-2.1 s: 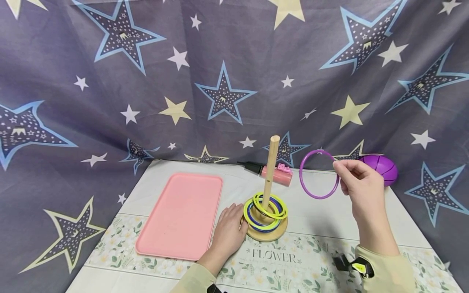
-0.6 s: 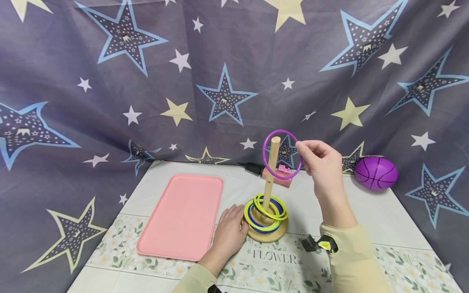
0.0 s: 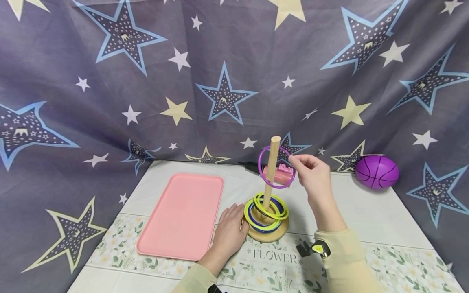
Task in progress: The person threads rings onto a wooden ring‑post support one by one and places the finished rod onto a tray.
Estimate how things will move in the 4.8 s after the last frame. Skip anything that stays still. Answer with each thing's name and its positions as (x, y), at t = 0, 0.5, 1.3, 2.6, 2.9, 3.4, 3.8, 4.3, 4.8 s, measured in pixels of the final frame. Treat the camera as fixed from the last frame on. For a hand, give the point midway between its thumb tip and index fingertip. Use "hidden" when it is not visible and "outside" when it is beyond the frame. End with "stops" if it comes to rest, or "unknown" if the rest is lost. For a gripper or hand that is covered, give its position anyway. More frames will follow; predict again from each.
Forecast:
purple plastic ring: (277, 167) (275, 180) (274, 195) (274, 206) stops
right hand: (285, 159) (282, 171) (282, 188) (280, 198) (281, 196) (279, 188) (274, 187) (268, 185) (265, 186)

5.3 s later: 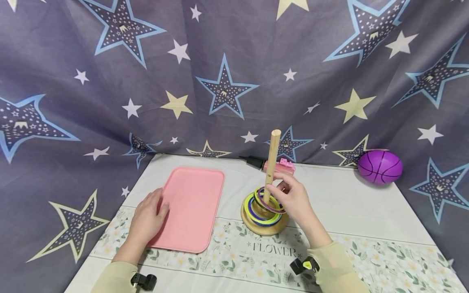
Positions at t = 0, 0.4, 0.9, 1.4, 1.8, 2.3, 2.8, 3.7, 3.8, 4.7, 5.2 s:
purple plastic ring: (273, 200) (273, 200) (273, 200) (269, 198) (251, 193) (230, 187) (208, 184) (193, 183) stops
wooden ring post with yellow and blue rings: (267, 195) (267, 194) (268, 194) (263, 191) (247, 186) (225, 181) (204, 179) (190, 179) stops
right hand: (262, 181) (262, 182) (261, 181) (258, 177) (240, 171) (216, 164) (196, 163) (182, 164) (181, 164) (178, 164) (194, 170)

